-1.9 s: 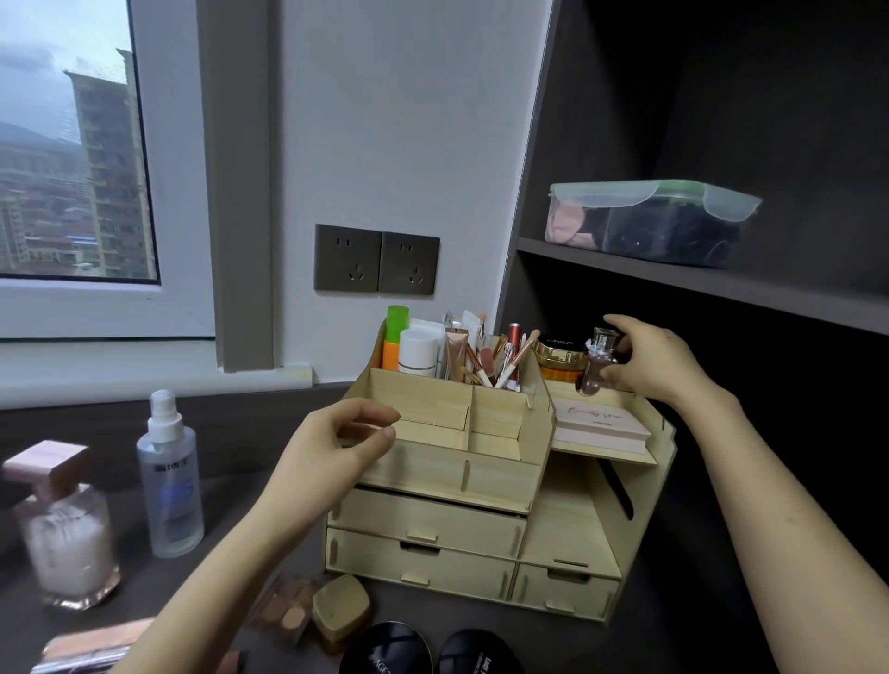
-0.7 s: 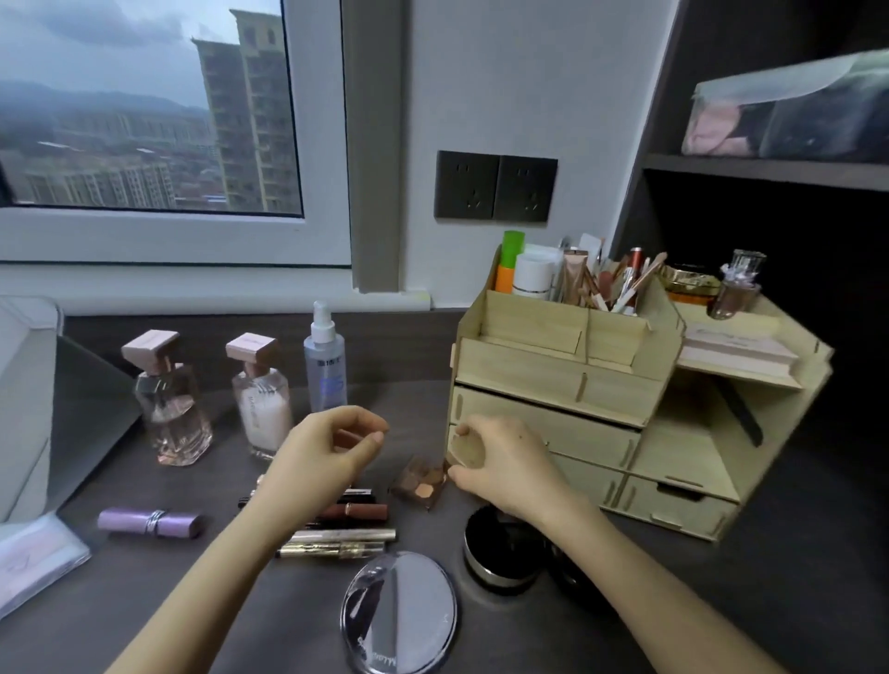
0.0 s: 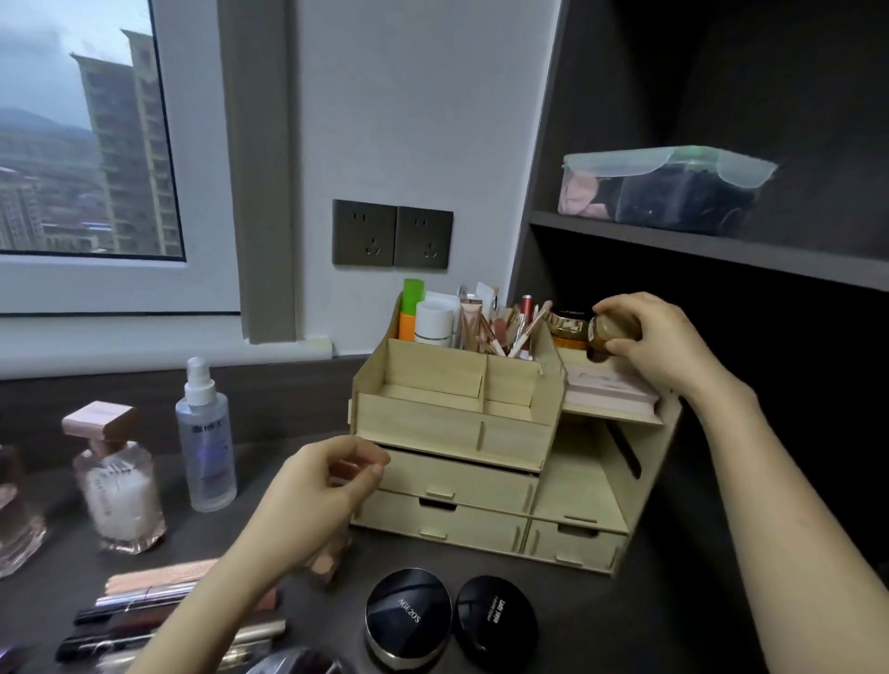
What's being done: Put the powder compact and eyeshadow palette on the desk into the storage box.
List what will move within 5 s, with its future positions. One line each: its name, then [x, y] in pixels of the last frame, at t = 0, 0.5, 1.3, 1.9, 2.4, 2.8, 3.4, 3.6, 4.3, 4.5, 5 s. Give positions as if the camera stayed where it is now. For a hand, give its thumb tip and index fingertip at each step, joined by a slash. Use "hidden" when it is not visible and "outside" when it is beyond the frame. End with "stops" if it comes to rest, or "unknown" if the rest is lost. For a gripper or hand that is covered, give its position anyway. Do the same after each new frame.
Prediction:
large silver round compact: [299, 663] [299, 663] [299, 663] [299, 663] outside [388, 639] [589, 518] stops
black compact with gold rim: [408, 616] [408, 616] [408, 616] [408, 616] [408, 616] [408, 616] [408, 616] [408, 616] [424, 628] [426, 618] [581, 503]
left hand: [381, 469]/[392, 469] [379, 469]/[389, 467] [332, 482]/[343, 484] [258, 577]/[267, 579] outside/[348, 626] outside/[398, 503] [484, 568]/[503, 542] [478, 564]/[496, 543] outside/[435, 571] [456, 670]/[427, 551] [502, 602]/[479, 537]
right hand: [608, 343]/[592, 303] [611, 350]/[580, 328] [541, 353]/[529, 346] outside/[354, 580] outside/[361, 582] [396, 615]/[401, 539] [602, 515]/[630, 503] [585, 511]/[613, 496] [461, 660]/[455, 573] [455, 668]/[444, 569] [602, 524]/[613, 497]

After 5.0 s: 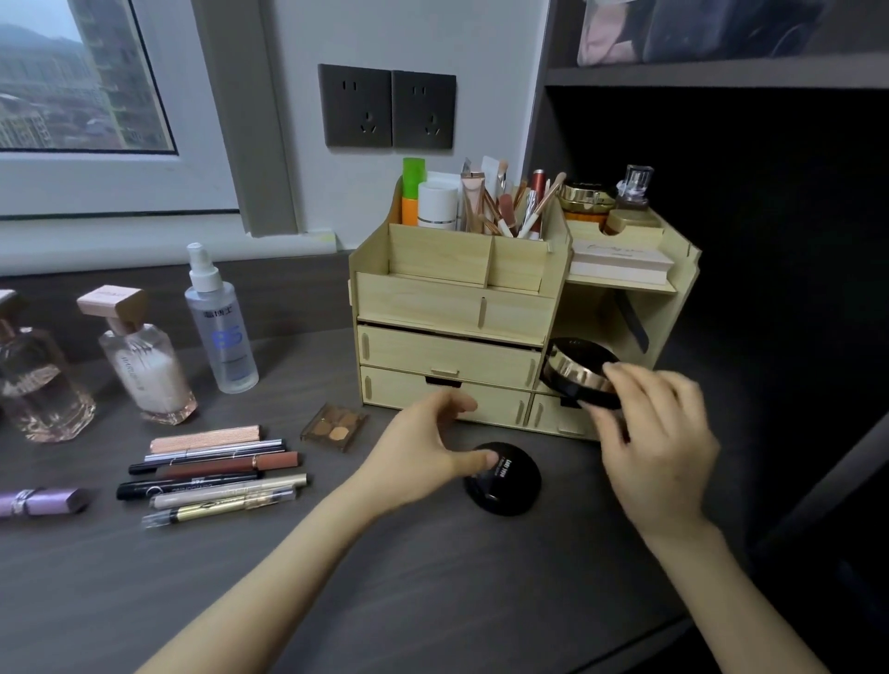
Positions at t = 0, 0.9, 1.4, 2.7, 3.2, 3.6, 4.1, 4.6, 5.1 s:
all-black round compact: [503, 478] [508, 418] [611, 342] [590, 327] stops
small brown eyeshadow palette: [333, 425] [333, 425] [333, 425] [330, 426] [337, 401] [449, 291] [266, 416] [211, 455] [162, 456]
clear pink eyeshadow palette: outside outside outside outside outside outside outside outside [81, 487]
left hand: [498, 457]/[479, 406] [533, 457]/[481, 418] [549, 398]/[576, 361] [175, 474]/[200, 454] [291, 398]/[301, 401] [421, 300]/[425, 280] [56, 514]/[68, 496] outside [153, 523]/[127, 400]
right hand: [600, 391]/[614, 365] [511, 426]/[515, 387] [615, 341]/[642, 324] [326, 439]/[341, 404] [333, 420]/[340, 394] [454, 315]/[455, 286] [270, 440]/[273, 412] [207, 484]/[215, 456] [167, 482]/[160, 451]

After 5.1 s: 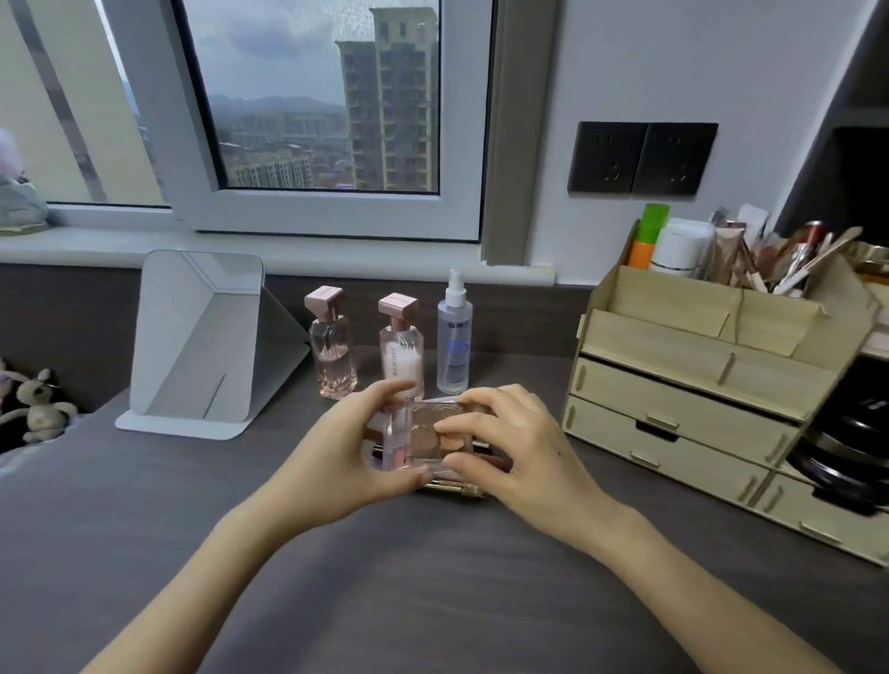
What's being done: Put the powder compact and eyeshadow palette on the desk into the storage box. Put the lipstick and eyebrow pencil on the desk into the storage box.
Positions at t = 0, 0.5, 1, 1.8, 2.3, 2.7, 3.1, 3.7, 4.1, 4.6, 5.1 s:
small brown eyeshadow palette: [440, 431] [608, 377] outside outside outside stops
clear pink eyeshadow palette: [410, 438] [590, 378] outside outside stops
purple lipstick tube: [333, 440] [333, 440] [333, 440] [333, 440] [333, 440] [333, 440] [357, 428] [363, 408] [575, 289] [679, 253] [771, 228]
reddish-brown lipstick pen: [483, 454] [483, 454] [483, 454] [483, 454] [483, 454] [483, 454] [452, 453] [510, 400] [789, 227] [817, 261] hidden
left hand: [434, 480]/[425, 382] [628, 410]/[625, 350] [738, 287]/[721, 284] [686, 321]/[693, 315] [655, 328]/[653, 320] [464, 388]/[478, 386] [341, 453]/[350, 436] [360, 416]/[357, 411] [582, 312]/[583, 294] [688, 278]/[673, 256] [762, 260]/[750, 238]
right hand: [445, 452]/[435, 426] [622, 391]/[617, 359] outside [884, 333]/outside [879, 324]/outside [550, 483]/[544, 453] [483, 450]/[486, 442] [550, 375]/[542, 372] [862, 159]/[844, 148] [811, 230]/[814, 228] [771, 198]/[773, 179]

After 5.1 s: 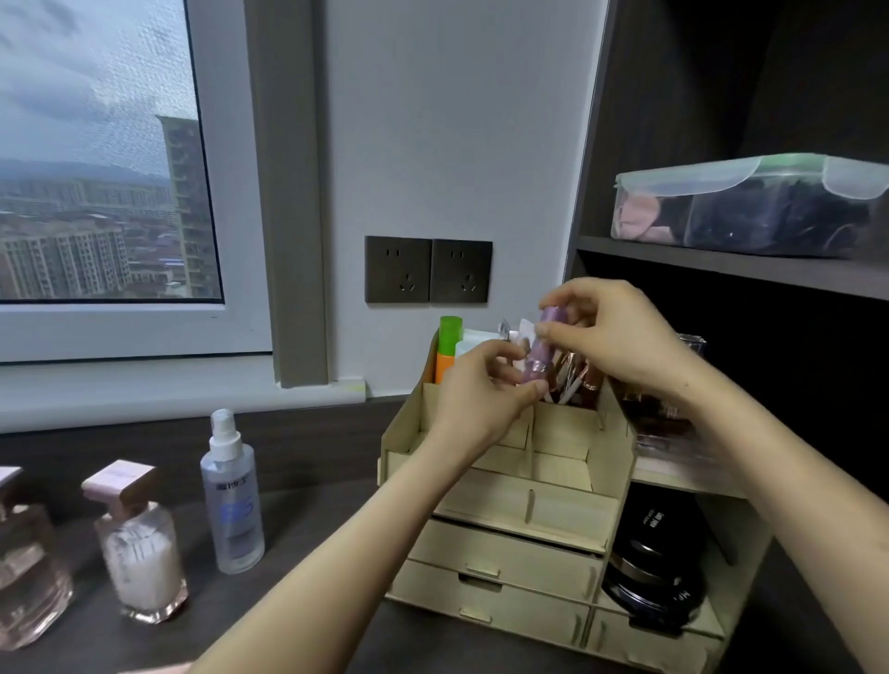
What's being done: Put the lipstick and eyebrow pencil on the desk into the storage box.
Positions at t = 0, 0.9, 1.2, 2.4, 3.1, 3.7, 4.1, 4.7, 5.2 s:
purple lipstick tube: [542, 352] [582, 368] [574, 387] [565, 394] stops
peach-pink lipstick tube: outside outside outside outside outside outside [206, 615] [460, 400] [533, 344]
slim silver and black eyebrow pencils: outside outside outside outside outside outside [299, 647] [595, 379] [561, 372]
left hand: [541, 384]/[528, 361] [539, 358]/[541, 360] [539, 361]/[543, 362] [244, 513]/[274, 504] outside/[190, 658] outside/[175, 672] [216, 611]/[215, 625] [464, 406]/[464, 406] [532, 365]/[526, 369]
right hand: [536, 324]/[536, 305] [572, 346]/[571, 320] [559, 378]/[558, 359] [307, 634]/[304, 626] outside/[269, 660] [271, 673]/[278, 660] [389, 593]/[404, 620] [653, 354]/[654, 348] [558, 367]/[578, 354]

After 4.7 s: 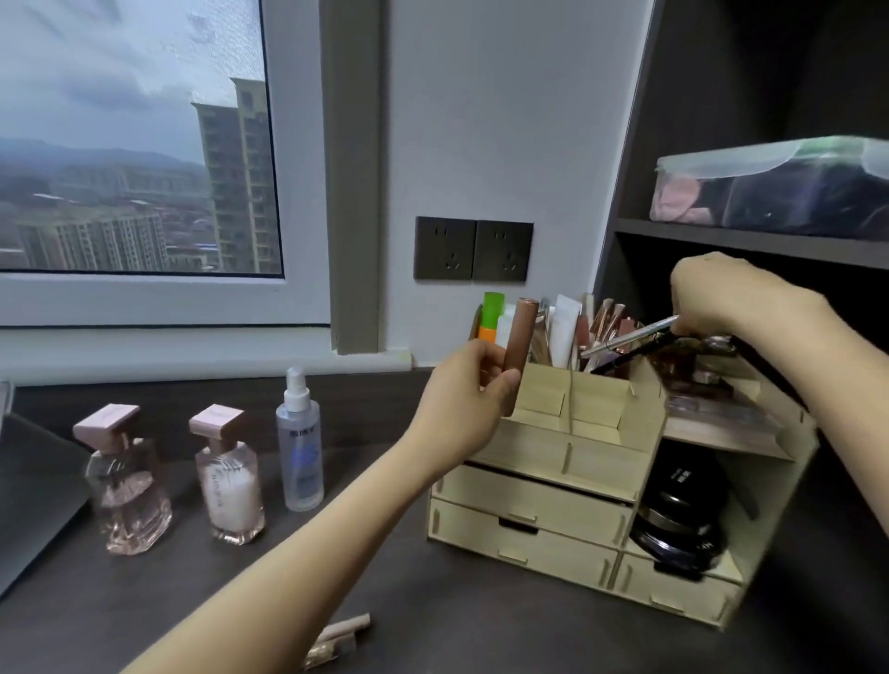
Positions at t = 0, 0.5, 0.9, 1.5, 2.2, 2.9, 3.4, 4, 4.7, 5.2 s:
peach-pink lipstick tube: [518, 350] [575, 313] [590, 310] [641, 306] [624, 339] [620, 350] [606, 360] stops
slim silver and black eyebrow pencils: [632, 343] [599, 340] [601, 329] stops
champagne makeup pencil: [343, 627] [343, 627] [343, 627] [343, 627] [343, 627] [343, 627] [343, 627] [343, 627] [374, 565] [635, 313]
thick black makeup pencil: [262, 638] [262, 638] [262, 638] [262, 638] [262, 638] [262, 638] [262, 638] [262, 638] [279, 613] [387, 431]
left hand: [513, 363]/[513, 363] [572, 334]/[567, 337] [586, 331]/[580, 334] [581, 350]/[589, 351] [530, 339]/[556, 332] [448, 345]/[481, 347] [457, 344]/[487, 345] [332, 467]/[340, 474] [254, 617]/[258, 597] [392, 437]/[383, 433]
right hand: [687, 327]/[688, 321] [595, 340]/[614, 327] [600, 262]/[594, 260] [643, 260]/[646, 259] [607, 315]/[621, 309] [619, 309]/[647, 308] [614, 331]/[617, 325] [382, 553]/[378, 536] [410, 518]/[405, 519] [679, 255]/[674, 250]

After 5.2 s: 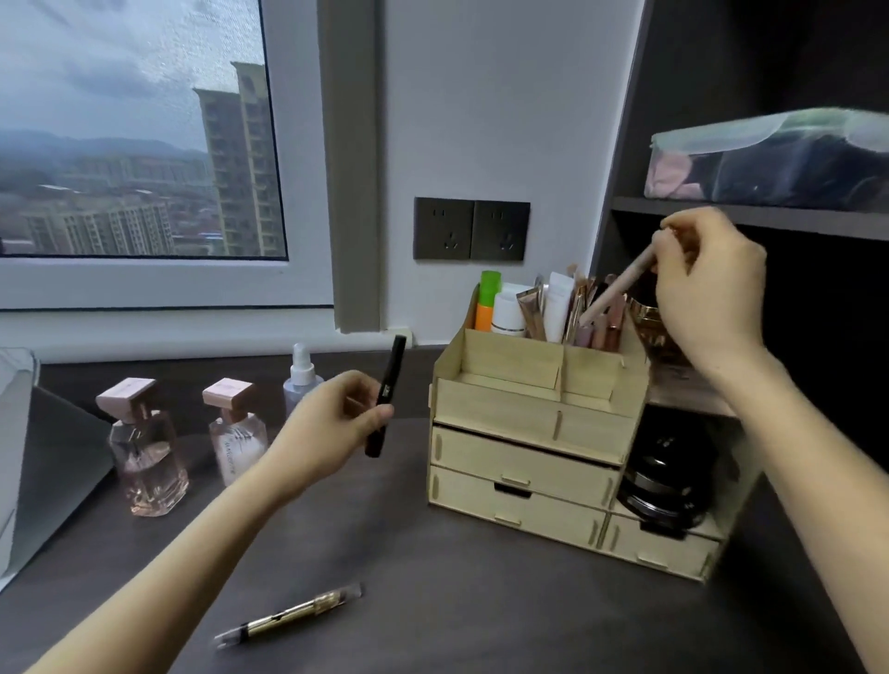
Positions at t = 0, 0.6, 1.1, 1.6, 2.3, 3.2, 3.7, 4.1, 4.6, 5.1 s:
champagne makeup pencil: [620, 285] [604, 323] stops
thick black makeup pencil: [385, 396] [528, 302] [602, 279] [618, 309] [612, 312] [618, 328] stops
gold makeup pen with clear caps: [288, 616] [288, 616] [288, 616] [288, 616] [288, 616] [288, 616] [334, 519] [608, 292] [611, 269] [614, 264]
left hand: [391, 405]/[383, 402] [538, 314]/[523, 308] [586, 306]/[578, 298] [504, 314]/[512, 312] [467, 315]/[476, 319] [356, 413]/[365, 416] [325, 453]/[331, 462] [488, 334]/[492, 343] [581, 312]/[566, 316] [556, 316]/[568, 307]
right hand: [663, 228]/[659, 224] [603, 299]/[612, 294] [597, 250]/[604, 240] [605, 281]/[616, 272] [626, 278]/[636, 273] [383, 524]/[378, 499] [373, 509]/[379, 510] [628, 286]/[620, 285] [630, 252]/[624, 254] [625, 246]/[614, 249]

